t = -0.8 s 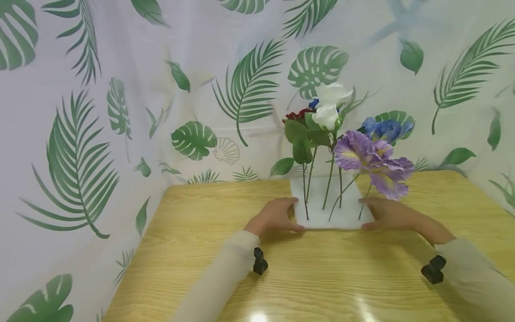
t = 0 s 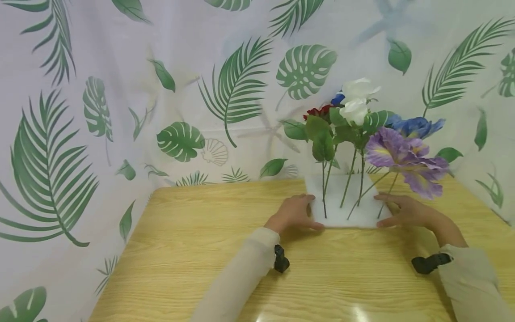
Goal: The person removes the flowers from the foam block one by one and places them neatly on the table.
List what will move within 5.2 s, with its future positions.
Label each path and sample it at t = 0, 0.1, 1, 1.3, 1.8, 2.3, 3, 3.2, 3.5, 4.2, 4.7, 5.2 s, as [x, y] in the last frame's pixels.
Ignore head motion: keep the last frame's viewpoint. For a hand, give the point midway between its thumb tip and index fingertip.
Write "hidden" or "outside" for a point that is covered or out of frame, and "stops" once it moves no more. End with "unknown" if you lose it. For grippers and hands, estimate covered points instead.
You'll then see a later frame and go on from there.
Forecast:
red flower: [322, 146] [322, 146] [322, 146] [322, 146] [322, 146] [326, 147] [327, 147] [322, 150] [322, 152] [321, 146] [305, 136] [277, 139]
left hand: [321, 208] [321, 208] [327, 187] [327, 186] [327, 189] [329, 190] [330, 190] [329, 191] [330, 193] [330, 188] [316, 177] [284, 182]

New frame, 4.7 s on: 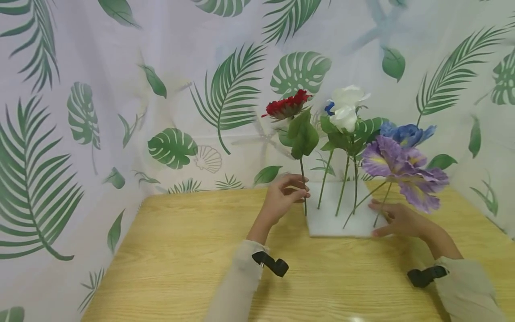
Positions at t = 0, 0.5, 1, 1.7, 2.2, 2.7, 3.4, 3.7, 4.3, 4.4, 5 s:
red flower: [299, 142] [271, 145] [209, 157] [173, 190] [168, 201] [167, 210] [168, 213] stops
left hand: [311, 184] [279, 189] [221, 200] [179, 221] [175, 228] [173, 232] [175, 238] [175, 235] [174, 232] [173, 230] [198, 205]

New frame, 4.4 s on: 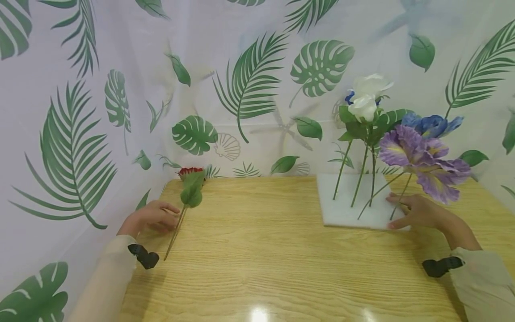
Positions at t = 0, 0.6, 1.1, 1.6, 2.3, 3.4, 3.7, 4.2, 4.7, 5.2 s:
purple flower: [411, 166] [411, 166] [411, 166] [411, 166] [411, 166] [403, 162] [398, 161] [394, 151] [359, 140] [301, 133]
left hand: [193, 213] [217, 191] [283, 181] [339, 194] [364, 201] [368, 200] [368, 197] [361, 196] [338, 188] [294, 181]

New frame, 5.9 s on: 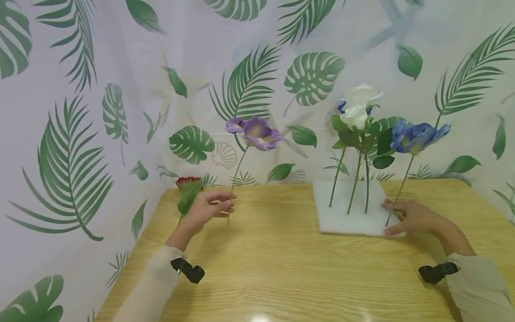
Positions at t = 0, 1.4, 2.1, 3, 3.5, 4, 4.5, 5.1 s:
purple flower: [248, 150] [208, 185] [203, 194] [204, 199] [209, 193] stops
left hand: [243, 196] [213, 219] [205, 227] [206, 228] [207, 208] [253, 183] [309, 180] [336, 177]

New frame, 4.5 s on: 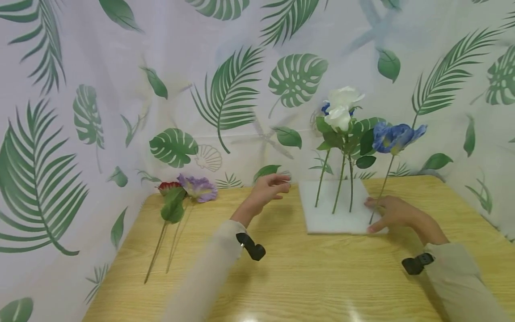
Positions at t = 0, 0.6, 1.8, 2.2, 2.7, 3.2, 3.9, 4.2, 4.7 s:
blue rose: [328, 140] [328, 140] [323, 140] [323, 140] [318, 139] [318, 139] [318, 138] [315, 137] [314, 136]
left hand: [295, 181] [322, 177] [324, 176] [324, 176] [322, 176] stops

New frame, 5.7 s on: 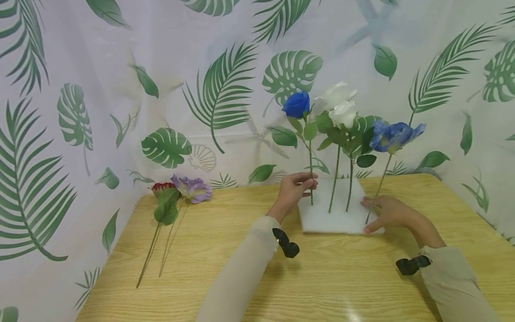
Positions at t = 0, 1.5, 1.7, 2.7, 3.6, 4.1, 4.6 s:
blue rose: [308, 137] [312, 134] [308, 133] [246, 145] [218, 167] [211, 181] [205, 189]
left hand: [318, 177] [315, 170] [310, 170] [257, 181] [220, 202] [212, 212] [205, 219]

